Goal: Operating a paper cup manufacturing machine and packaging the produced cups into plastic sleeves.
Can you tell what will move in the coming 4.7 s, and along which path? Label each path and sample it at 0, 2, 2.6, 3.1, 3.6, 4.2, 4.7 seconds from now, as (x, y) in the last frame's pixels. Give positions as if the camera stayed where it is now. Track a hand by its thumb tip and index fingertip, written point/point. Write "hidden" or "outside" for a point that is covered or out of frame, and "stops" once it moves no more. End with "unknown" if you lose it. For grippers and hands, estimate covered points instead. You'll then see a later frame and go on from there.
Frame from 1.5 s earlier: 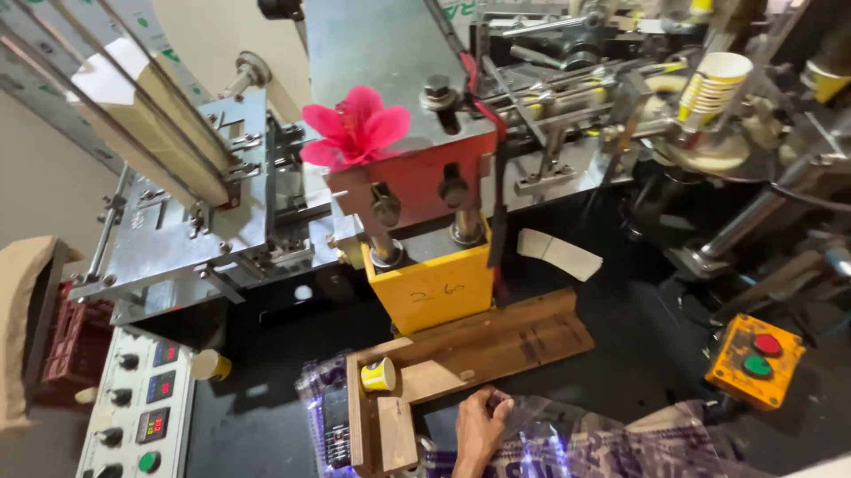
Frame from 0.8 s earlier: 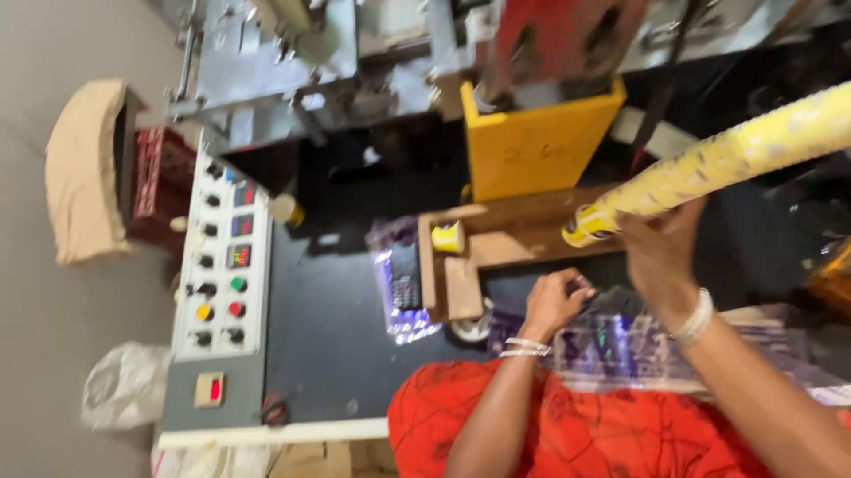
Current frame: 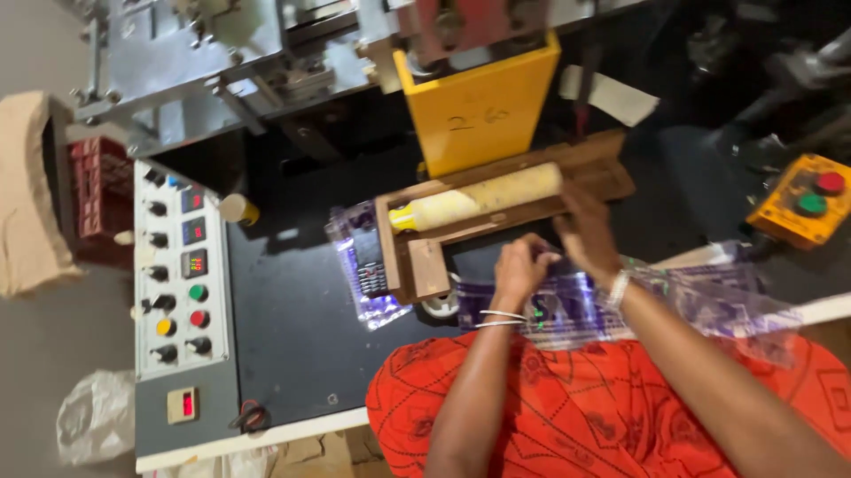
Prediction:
short stack of yellow paper cups: hidden outside outside (668, 107) (558, 173) hidden hidden
clear plastic sleeve with purple print: (658, 305) (637, 276) (636, 274) (649, 283) (657, 293) (651, 288) (638, 282)
left hand: (556, 255)/(544, 249) (541, 228)/(538, 228) (548, 233)/(545, 232) (553, 238)/(547, 237) (551, 239)/(545, 240) (544, 234)/(533, 236) (535, 219)/(522, 225)
right hand: (558, 217)/(561, 187) outside unknown

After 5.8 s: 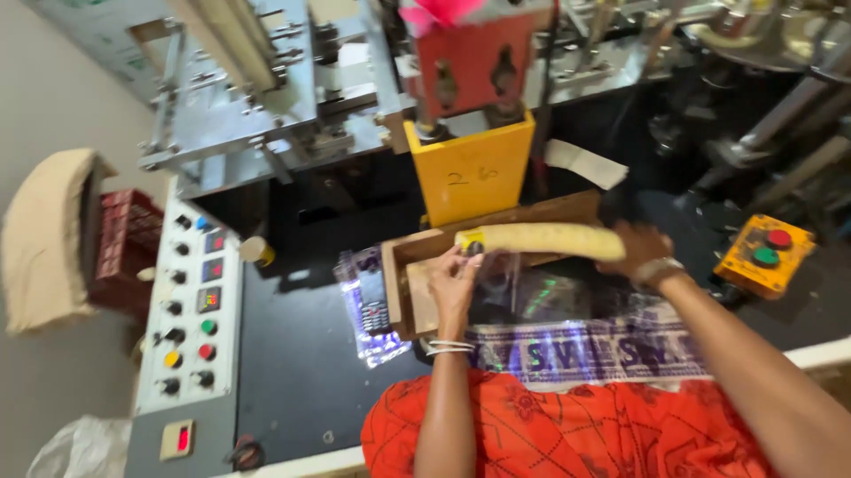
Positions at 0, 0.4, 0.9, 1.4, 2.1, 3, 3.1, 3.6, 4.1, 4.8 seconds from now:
long stack of yellow paper cups: (545, 239) (633, 389) (647, 448) (631, 453) (598, 466) outside outside outside (698, 464) (769, 440)
yellow paper cup: (471, 242) (614, 318) (648, 360) hidden hidden hidden hidden hidden hidden hidden
clear plastic sleeve with purple print: (545, 292) (572, 361) (585, 371) (657, 425) (587, 452) outside outside outside outside outside
left hand: (475, 258)/(468, 267) (600, 331)/(587, 326) (564, 293)/(549, 301) (680, 386)/(684, 380) outside outside outside outside (750, 451)/(753, 419) outside
right hand: (597, 270)/(611, 245) (647, 339)/(623, 335) (687, 411)/(612, 380) (645, 364)/(609, 367) unknown

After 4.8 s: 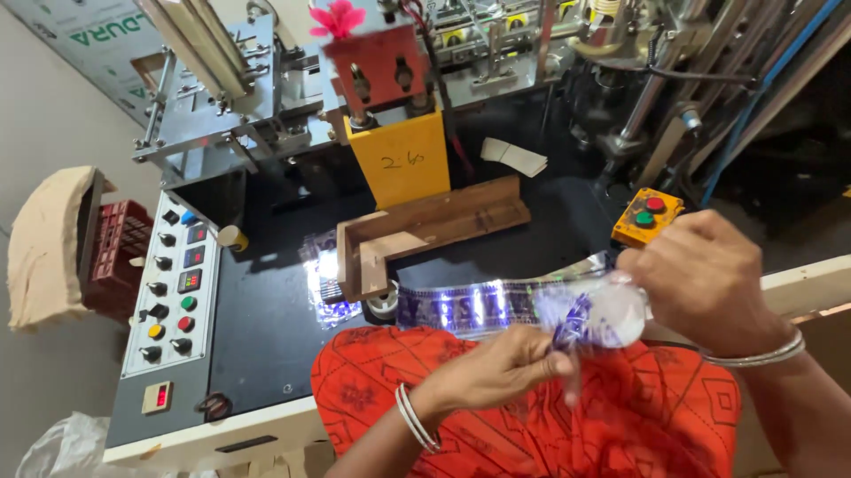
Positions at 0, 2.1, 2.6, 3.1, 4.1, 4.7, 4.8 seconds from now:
long stack of yellow paper cups: (601, 319) hidden hidden (493, 264) (525, 306) (534, 337) (537, 338)
clear plastic sleeve with purple print: (593, 316) hidden hidden (502, 264) (532, 307) (534, 334) (533, 338)
yellow paper cup: hidden hidden hidden hidden (536, 266) (529, 325) hidden

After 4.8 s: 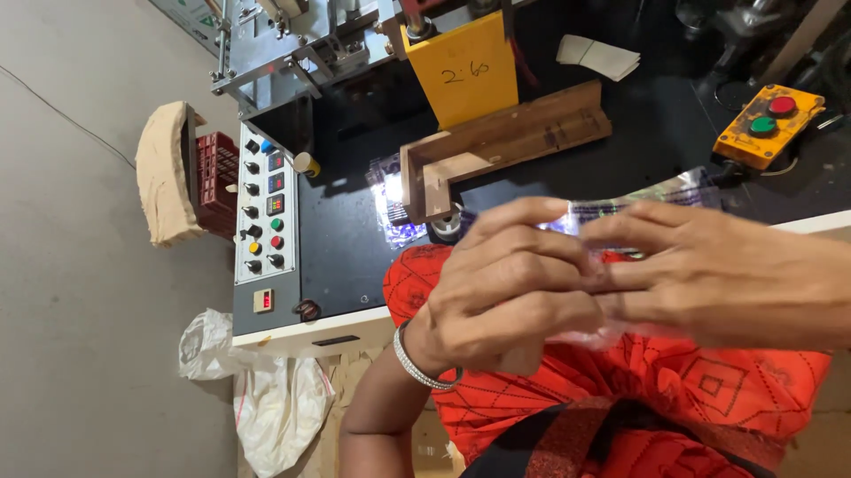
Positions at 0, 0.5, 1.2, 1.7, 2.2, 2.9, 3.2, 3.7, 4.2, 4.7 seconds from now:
long stack of yellow paper cups: (611, 331) (633, 347) (709, 360) outside (645, 320) (613, 307) (628, 307) (620, 289) (598, 305) (601, 310)
clear plastic sleeve with purple print: (605, 325) (633, 340) (705, 354) (667, 1) (646, 314) (614, 304) (629, 304) (621, 284) (599, 298) (602, 304)
left hand: (597, 314)/(601, 305) (585, 346)/(610, 314) (631, 346)/(619, 322) (625, 224)/(607, 254) (641, 266)/(655, 291) (626, 281)/(625, 287) (619, 290)/(617, 286) (608, 255)/(595, 253) (610, 248)/(600, 225) (568, 260)/(560, 269)
right hand: (640, 336)/(592, 310) (745, 301)/(736, 320) (711, 317)/(725, 284) (727, 193)/(738, 185) (764, 286)/(719, 274) (635, 268)/(632, 235) (649, 265)/(651, 251) (616, 286)/(636, 242) (614, 278)/(625, 229) (634, 315)/(630, 289)

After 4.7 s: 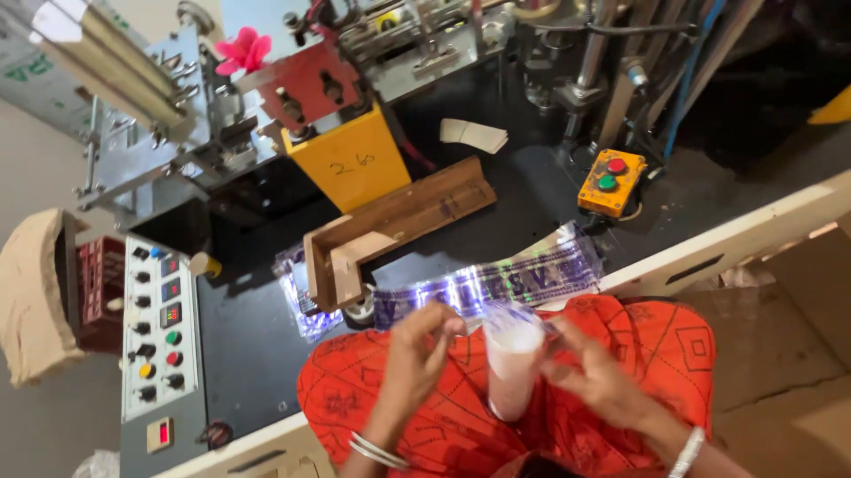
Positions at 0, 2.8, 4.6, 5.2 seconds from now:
left hand: (467, 326)/(463, 334) (257, 435)/(309, 448) (222, 297)/(256, 292) (489, 310)/(493, 278)
right hand: (541, 364)/(533, 339) (489, 321)/(485, 311) (509, 323)/(503, 311) (525, 296)/(541, 269)

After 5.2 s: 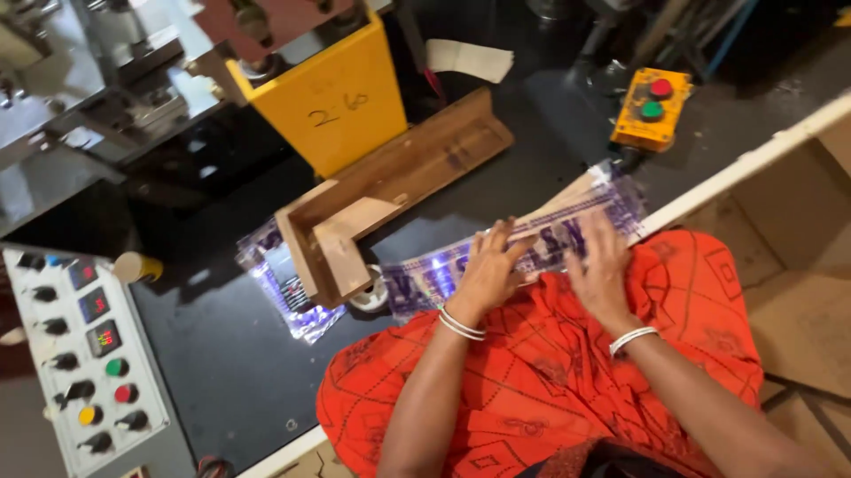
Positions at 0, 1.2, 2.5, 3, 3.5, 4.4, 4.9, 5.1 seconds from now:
left hand: (527, 275)/(531, 238) (525, 268)/(517, 224) (532, 247)/(523, 240) (527, 241)/(520, 240) (536, 247)/(519, 225) (533, 252)/(530, 249) (532, 247)/(524, 240) (543, 259)/(534, 247)
right hand: (567, 253)/(585, 219) (580, 239)/(598, 246) (545, 249)/(555, 235) (549, 249)/(551, 221) (557, 238)/(581, 256) (539, 263)/(561, 270) (550, 256)/(549, 254) (549, 262)/(556, 263)

